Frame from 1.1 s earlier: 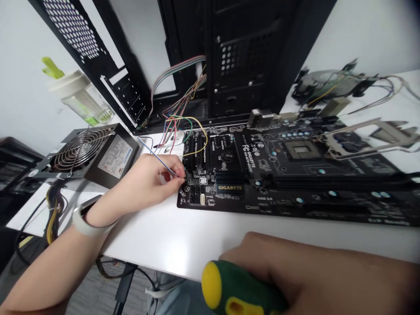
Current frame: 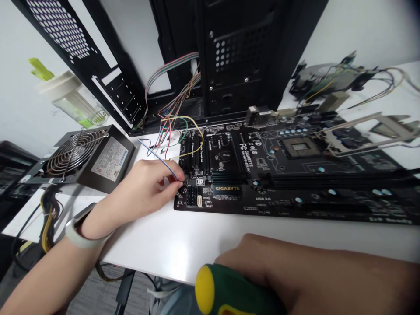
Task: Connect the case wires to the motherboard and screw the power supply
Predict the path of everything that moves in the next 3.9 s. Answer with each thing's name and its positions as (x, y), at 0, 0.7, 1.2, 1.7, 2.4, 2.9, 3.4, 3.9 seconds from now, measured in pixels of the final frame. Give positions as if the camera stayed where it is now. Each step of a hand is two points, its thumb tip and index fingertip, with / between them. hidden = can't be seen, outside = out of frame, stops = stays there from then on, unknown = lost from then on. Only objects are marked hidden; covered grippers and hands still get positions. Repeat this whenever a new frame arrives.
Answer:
blue case wire with connector: (159, 158) (161, 154) (167, 150) (165, 153) (164, 154) (164, 155) (163, 159) (162, 160)
left hand: (176, 181)/(180, 183) (177, 178)/(179, 180) (180, 179)/(179, 182) (178, 180)/(176, 186) (177, 181)/(178, 186) (178, 181)/(176, 187) stops
right hand: outside outside/(212, 313) outside outside outside outside outside outside

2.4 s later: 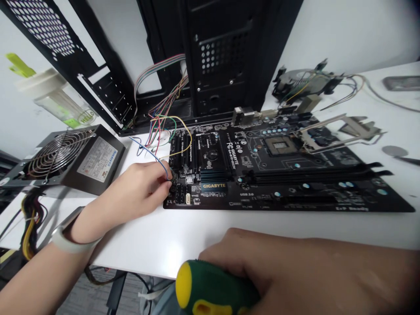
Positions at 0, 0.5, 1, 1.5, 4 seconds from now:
left hand: (166, 181)/(167, 186) (167, 180)/(165, 187) (167, 182)/(165, 189) (167, 182)/(163, 189) (165, 161)/(166, 166)

